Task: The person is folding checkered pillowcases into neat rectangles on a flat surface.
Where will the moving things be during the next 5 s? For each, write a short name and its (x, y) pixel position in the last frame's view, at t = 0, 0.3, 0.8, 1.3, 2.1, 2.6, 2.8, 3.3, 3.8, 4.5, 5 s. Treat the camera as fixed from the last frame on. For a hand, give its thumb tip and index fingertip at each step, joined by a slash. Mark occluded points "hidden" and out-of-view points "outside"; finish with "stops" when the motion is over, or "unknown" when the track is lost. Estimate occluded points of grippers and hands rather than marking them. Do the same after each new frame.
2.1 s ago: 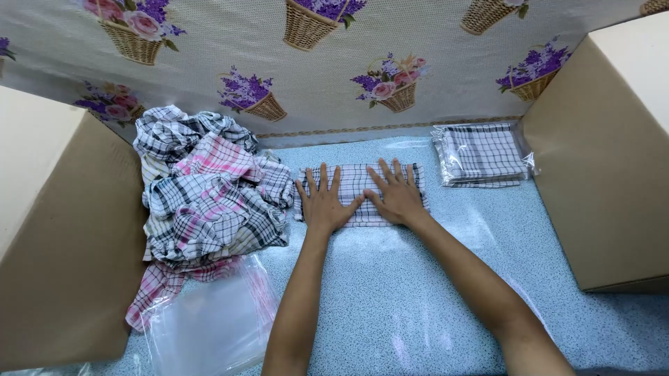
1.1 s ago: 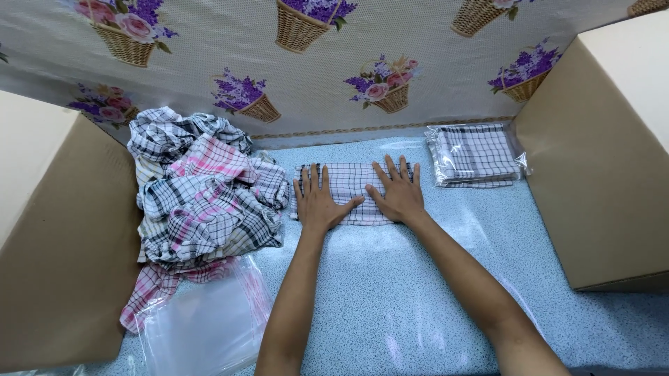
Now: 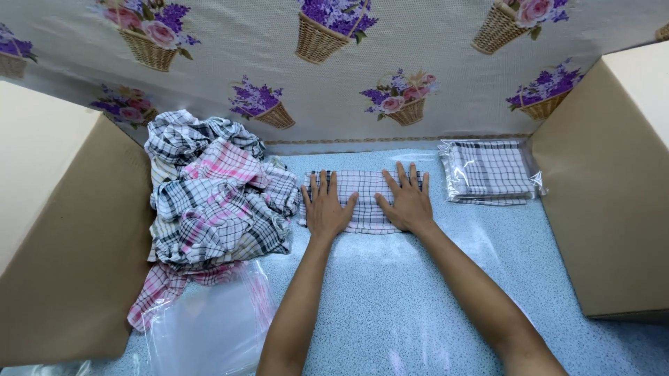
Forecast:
left hand: (357, 193)/(334, 174) (354, 193)/(337, 172) (362, 197)/(349, 178) (369, 198)/(350, 176) (362, 203)/(335, 174) (363, 205)/(337, 174) (364, 202)/(336, 174) (352, 207)/(334, 172) (424, 233)/(419, 219) (420, 226)/(417, 225) (418, 227)/(414, 225)
right hand: (374, 193)/(382, 173) (363, 193)/(369, 171) (369, 197)/(370, 178) (368, 203)/(360, 182) (383, 187)/(399, 169) (371, 194)/(372, 176) (388, 186)/(396, 169) (410, 178)/(410, 161) (410, 175)/(407, 167) stops

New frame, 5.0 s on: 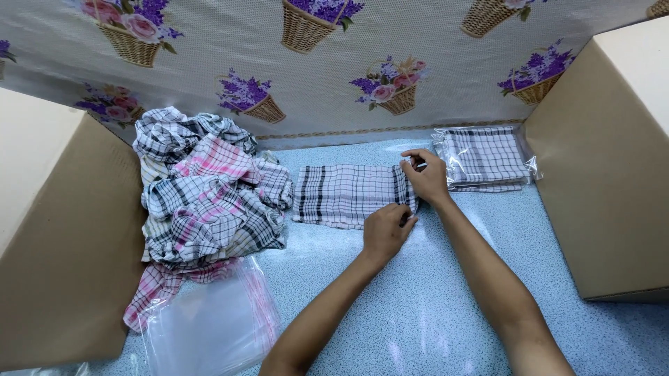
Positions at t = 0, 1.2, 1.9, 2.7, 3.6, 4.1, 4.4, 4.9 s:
left hand: (414, 217)/(410, 215) (388, 213)/(382, 207) (385, 219)/(384, 214) (385, 222)/(382, 217) (398, 223)/(391, 214) (398, 229)/(392, 215) (412, 232)/(393, 215) (384, 215)/(383, 205)
right hand: (404, 161)/(402, 155) (401, 172)/(392, 159) (406, 162)/(399, 160) (392, 170)/(393, 168) (385, 183)/(380, 186) (389, 169)/(384, 165) (396, 169)/(389, 161) (403, 175)/(386, 166)

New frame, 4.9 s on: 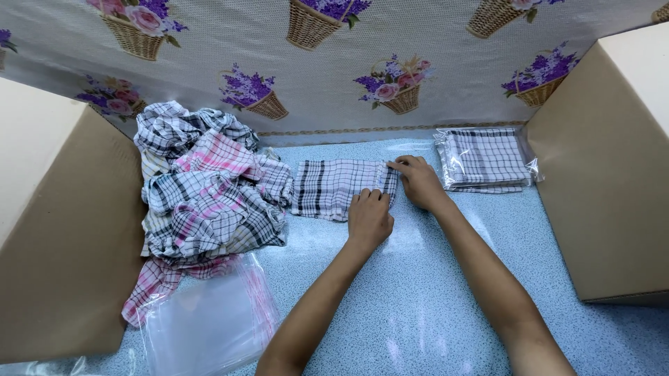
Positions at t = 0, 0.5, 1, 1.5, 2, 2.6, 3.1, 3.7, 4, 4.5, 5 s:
white and black checkered pillowcase: (345, 189) (344, 190) (397, 207) (396, 213) (388, 217) (380, 216) (373, 180) (368, 182) (361, 185) stops
left hand: (385, 214)/(385, 204) (382, 217)/(384, 204) (418, 233)/(421, 224) (374, 201)/(370, 197) (359, 234)/(357, 230) (350, 219)/(348, 215) (342, 179)/(343, 169) (350, 212)/(348, 198) (349, 179)/(338, 194) (363, 190)/(347, 171) (363, 190)/(349, 170)
right hand: (406, 175)/(389, 165) (395, 174)/(392, 172) (432, 177)/(432, 180) (412, 187)/(409, 185) (394, 188)/(394, 184) (386, 186)/(378, 174) (402, 157)/(396, 146) (403, 189)/(400, 193) (381, 181)/(369, 168) (383, 192)/(379, 170) (365, 192)/(365, 173)

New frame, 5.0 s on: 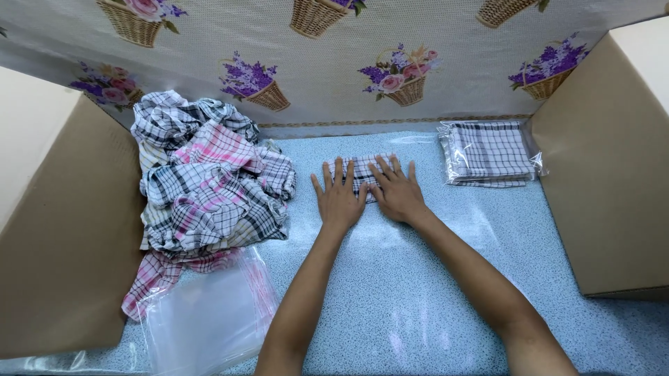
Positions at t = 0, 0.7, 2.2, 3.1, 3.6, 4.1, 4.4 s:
white and black checkered pillowcase: (364, 179) (379, 181) (377, 178) (378, 177) (377, 183) stops
left hand: (366, 183)/(351, 163) (352, 171)/(350, 174) (374, 185)/(361, 166) (371, 182)/(350, 163) (387, 198)/(361, 164) (376, 206)/(362, 164) (393, 207)/(360, 162)
right hand: (368, 184)/(367, 166) (399, 159)/(398, 147) (376, 182)/(389, 157) (414, 186)/(412, 178) (385, 181)/(373, 168) (370, 183)/(355, 175) (380, 179)/(374, 162)

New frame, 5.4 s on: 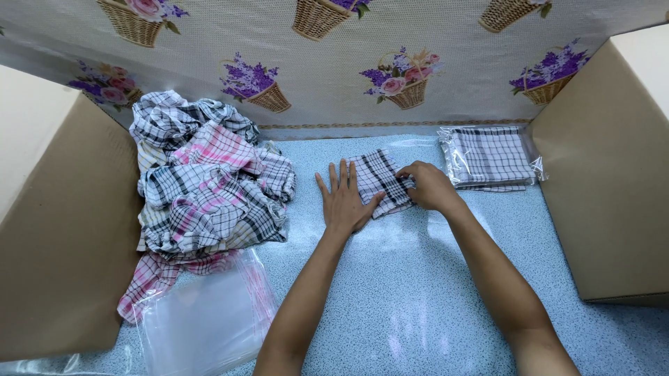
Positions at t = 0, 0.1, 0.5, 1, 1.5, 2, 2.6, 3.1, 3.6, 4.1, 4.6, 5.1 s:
left hand: (385, 192)/(353, 163) (386, 192)/(356, 162) (381, 206)/(367, 169) (381, 206)/(366, 170) (394, 206)/(367, 169) (395, 202)/(366, 170) (357, 172)/(348, 156) (365, 192)/(359, 160) (343, 173)/(337, 160) (353, 175)/(359, 163) (358, 183)/(349, 155) (365, 189)/(355, 160)
right hand: (413, 191)/(400, 175) (412, 190)/(401, 175) (367, 182)/(363, 163) (356, 190)/(362, 170) (374, 179)/(383, 161) (383, 175)/(388, 158) (363, 205)/(369, 182) (391, 173)/(382, 175) (405, 184)/(400, 158) (413, 169)/(414, 161) (407, 169)/(400, 155) (407, 170)/(411, 150)

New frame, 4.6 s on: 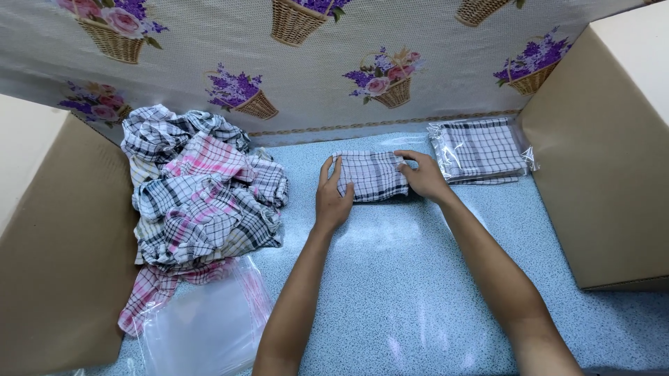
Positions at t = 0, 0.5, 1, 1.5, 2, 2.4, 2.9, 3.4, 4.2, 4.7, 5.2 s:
clear plastic bag: (205, 319) (205, 319) (205, 319) (205, 319) (205, 319) (205, 319) (205, 319) (205, 319) (205, 319) (208, 330) (316, 165)
left hand: (350, 185)/(340, 157) (357, 190)/(346, 162) (360, 189)/(350, 164) (360, 189)/(349, 164) (362, 184)/(345, 160) (375, 188)/(364, 169) (373, 189)/(361, 169) (375, 188)/(360, 169) (372, 192)/(357, 172) (371, 192)/(358, 175) (377, 198)/(362, 180)
right hand: (398, 168)/(391, 154) (398, 168)/(401, 148) (363, 187)/(357, 169) (371, 177)/(379, 158) (379, 173)/(396, 155) (376, 176)/(387, 156) (371, 179)/(364, 161) (380, 174)/(395, 156) (231, 294)/(227, 282) (236, 279)/(232, 275) (360, 155)/(353, 155)

